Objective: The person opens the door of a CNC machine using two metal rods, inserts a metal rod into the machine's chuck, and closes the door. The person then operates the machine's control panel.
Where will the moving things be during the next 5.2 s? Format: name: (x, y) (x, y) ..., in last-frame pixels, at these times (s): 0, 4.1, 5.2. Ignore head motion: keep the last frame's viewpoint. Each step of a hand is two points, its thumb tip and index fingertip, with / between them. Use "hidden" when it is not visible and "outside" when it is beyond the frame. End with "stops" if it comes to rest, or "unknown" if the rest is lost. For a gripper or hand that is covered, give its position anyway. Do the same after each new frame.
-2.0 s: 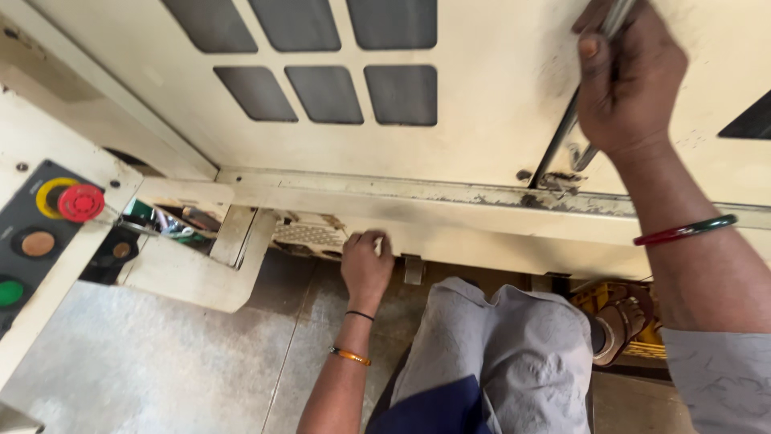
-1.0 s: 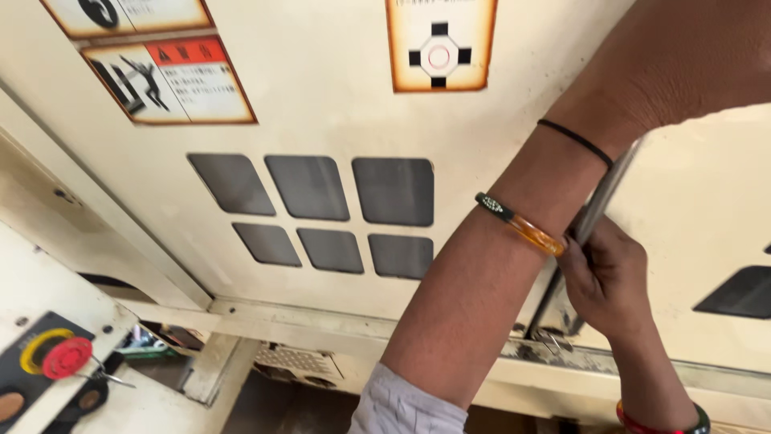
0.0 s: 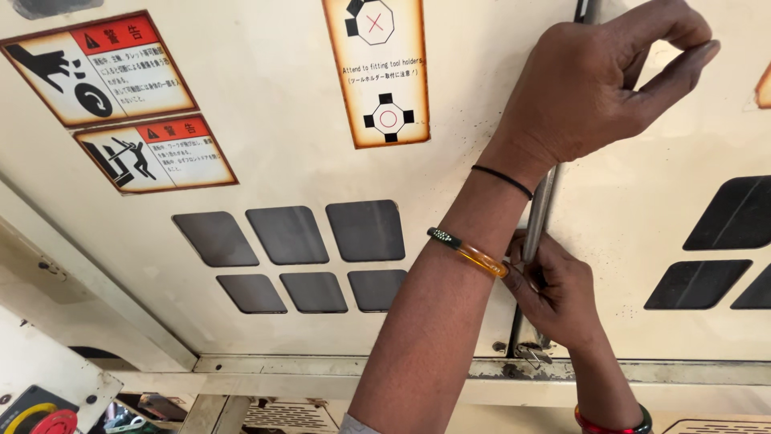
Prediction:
left hand: (712, 58)/(695, 52) (714, 64)/(675, 68) (693, 67)/(630, 96)
right hand: (505, 267)/(519, 263) (557, 249)/(530, 244) (536, 267)/(523, 252)

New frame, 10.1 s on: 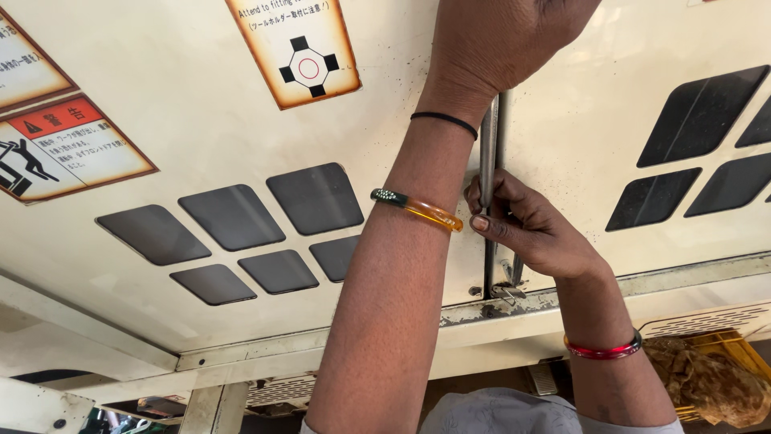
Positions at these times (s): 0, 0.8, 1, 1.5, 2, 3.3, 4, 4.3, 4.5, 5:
left hand: outside/(549, 20) outside/(547, 21) outside/(550, 22) outside/(549, 16) outside/(549, 20) outside/(550, 16) outside/(562, 11) outside/(557, 14) outside/(550, 34) (588, 52)/(556, 84)

